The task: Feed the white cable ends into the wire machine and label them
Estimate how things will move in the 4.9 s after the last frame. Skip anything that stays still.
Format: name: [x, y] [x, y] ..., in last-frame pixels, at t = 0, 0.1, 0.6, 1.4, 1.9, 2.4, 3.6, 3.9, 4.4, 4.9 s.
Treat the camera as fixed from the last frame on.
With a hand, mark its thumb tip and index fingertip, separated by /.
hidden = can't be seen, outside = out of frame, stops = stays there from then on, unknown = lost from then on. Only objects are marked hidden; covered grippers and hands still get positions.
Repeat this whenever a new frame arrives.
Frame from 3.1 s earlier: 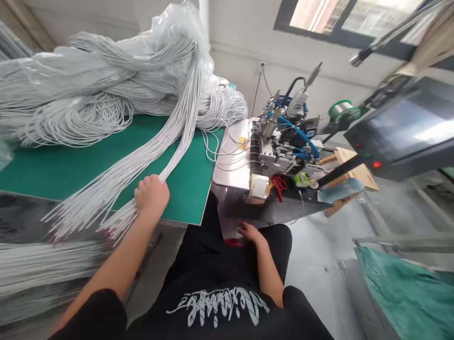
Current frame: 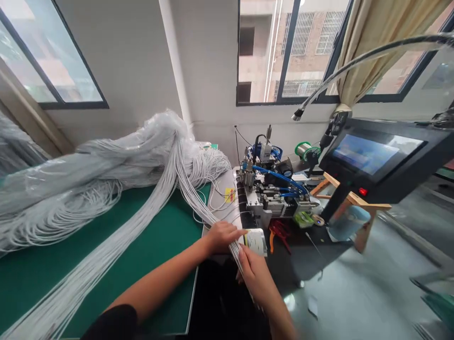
bundle of white cables: [211, 219] [209, 221] [201, 219] stops
single white cable: hidden hidden [245, 224] [247, 224] [246, 224] [247, 225] [240, 213] [240, 213] [240, 213] hidden
single white cable: hidden hidden hidden hidden hidden hidden [243, 223] [243, 224] [244, 223] [239, 212]
left hand: [240, 240]/[244, 234] [241, 242]/[245, 232] [231, 228]/[235, 224] [230, 226]/[239, 225] [229, 228]/[237, 225] [229, 230]/[237, 226] [232, 226]/[238, 227] [230, 226]/[236, 226] stops
right hand: [238, 250]/[232, 258] [243, 250]/[239, 260] [258, 224]/[259, 227] [256, 222]/[259, 223] [257, 222]/[262, 229] [256, 221]/[262, 229] [256, 216]/[258, 222] [257, 222]/[260, 228] [256, 222]/[261, 228] [259, 241]/[260, 247]

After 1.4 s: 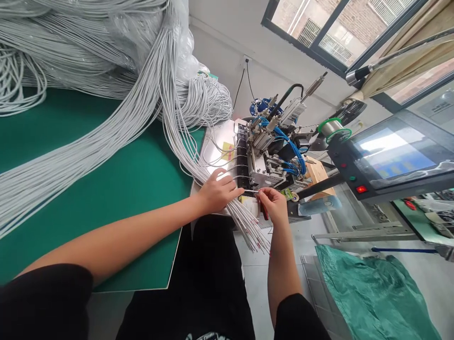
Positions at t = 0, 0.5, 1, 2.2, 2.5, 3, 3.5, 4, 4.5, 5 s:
single white cable: [250, 191] [246, 189] [247, 190] [242, 176] [242, 176] [242, 176] hidden hidden hidden hidden
single white cable: hidden hidden hidden [251, 191] [247, 190] [247, 189] [243, 175] stops
single white cable: hidden hidden hidden hidden hidden hidden hidden [250, 210] [251, 192] [248, 190]
right hand: [259, 191]/[258, 192] [256, 189]/[257, 197] [257, 189]/[257, 197] [262, 186]/[260, 191] [257, 190]/[257, 196] [256, 189]/[257, 195] [260, 212]/[257, 216] [259, 212]/[258, 216] [265, 184]/[263, 190] [258, 190]/[257, 195]

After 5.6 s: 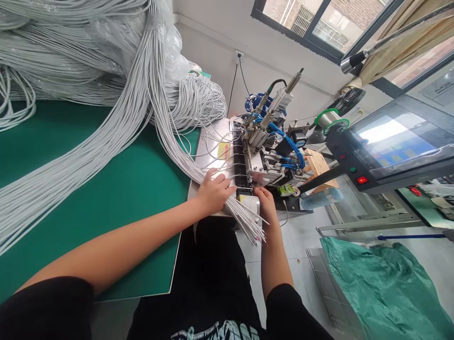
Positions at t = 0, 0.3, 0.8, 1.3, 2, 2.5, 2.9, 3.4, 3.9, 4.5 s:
single white cable: [245, 188] [240, 175] [240, 175] [240, 175] hidden hidden hidden hidden hidden hidden
single white cable: hidden [255, 215] [260, 210] [263, 212] [249, 189] [243, 188] [243, 187] [239, 174] [239, 174] hidden
single white cable: hidden hidden hidden hidden hidden hidden hidden [242, 216] [246, 205] [249, 188]
right hand: [255, 187]/[256, 194] [272, 211]/[265, 217] [279, 221]/[278, 223] [285, 220]/[284, 223] [266, 185]/[264, 190] [254, 186]/[257, 193] [256, 187]/[256, 193] [250, 223]/[250, 223] [260, 210]/[256, 211] [262, 184]/[260, 188]

